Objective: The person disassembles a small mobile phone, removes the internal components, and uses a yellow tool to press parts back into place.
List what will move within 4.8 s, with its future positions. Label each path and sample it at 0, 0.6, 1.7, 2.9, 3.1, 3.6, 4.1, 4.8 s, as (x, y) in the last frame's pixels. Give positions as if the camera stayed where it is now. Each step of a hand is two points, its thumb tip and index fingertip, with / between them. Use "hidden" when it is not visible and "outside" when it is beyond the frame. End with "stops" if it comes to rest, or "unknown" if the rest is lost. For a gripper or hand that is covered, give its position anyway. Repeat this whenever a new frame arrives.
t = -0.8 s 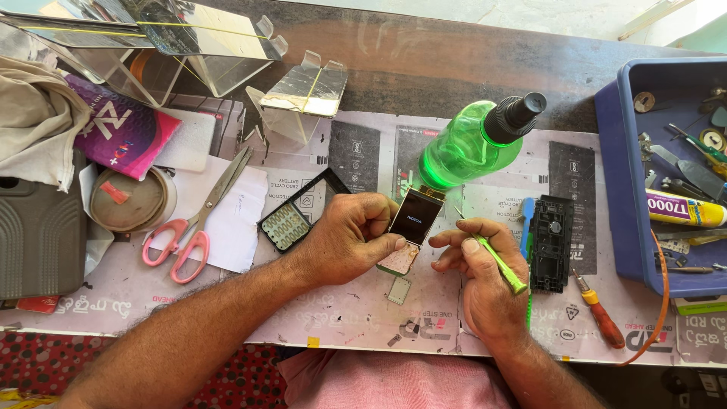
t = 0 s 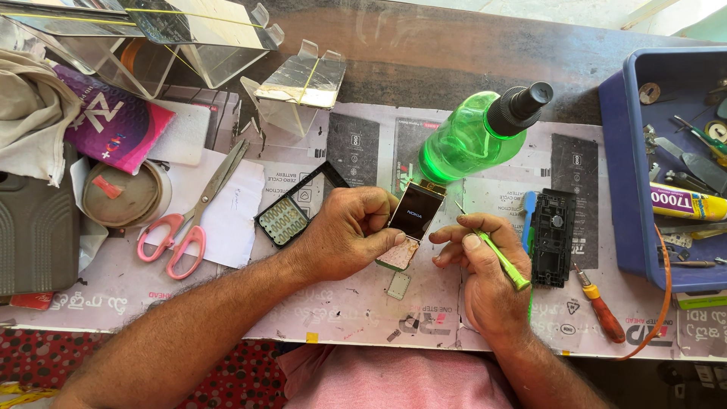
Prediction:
yellow-green screwdriver: (498, 253) (498, 253) (494, 253) (496, 252) (496, 253) (496, 256) (506, 282) (497, 275)
left hand: (401, 238)/(396, 224) (401, 237)/(375, 231) (401, 238)/(365, 232) (399, 236)/(379, 230) (399, 236)/(369, 230) (400, 239)/(379, 232) (395, 233)/(372, 231) (394, 248)/(372, 247)
right hand: (474, 240)/(464, 222) (474, 240)/(464, 222) (470, 240)/(461, 222) (471, 239)/(461, 221) (471, 240)/(462, 221) (472, 244)/(467, 223) (484, 267)/(481, 248) (475, 261)/(475, 245)

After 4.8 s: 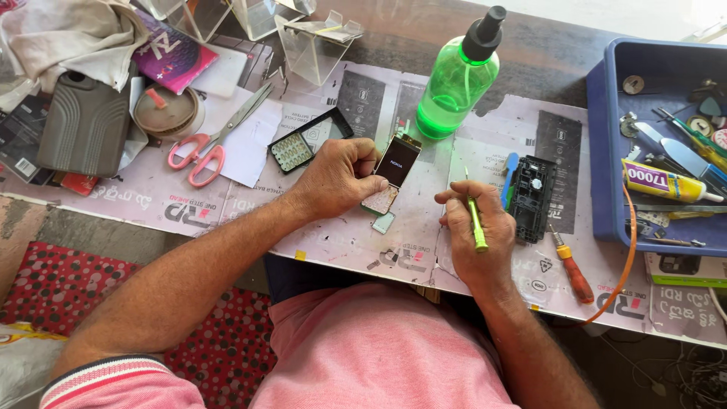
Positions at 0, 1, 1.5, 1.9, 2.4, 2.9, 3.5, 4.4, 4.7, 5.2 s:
yellow-green screwdriver: (474, 216) (457, 218) (403, 184) stops
wooden drawer with metal handle: hidden hidden hidden hidden (249, 233) (242, 235) (214, 294) (238, 299) stops
left hand: (384, 185)/(364, 179) (384, 180)/(374, 167) (374, 264)/(349, 264) (283, 266)/(276, 264) (237, 237)/(238, 240) (215, 251)/(228, 249) (193, 311)/(211, 295) (206, 206)/(187, 211) (202, 172)/(197, 180) (197, 176)/(190, 184)
right hand: (454, 200)/(456, 186) (438, 206)/(444, 190) (443, 213)/(428, 187) (431, 213)/(431, 204) (424, 219)/(430, 213) (423, 216)/(428, 212) (419, 213)/(422, 212) (320, 263)/(304, 239) (297, 242)/(278, 222) (304, 242)/(277, 225)

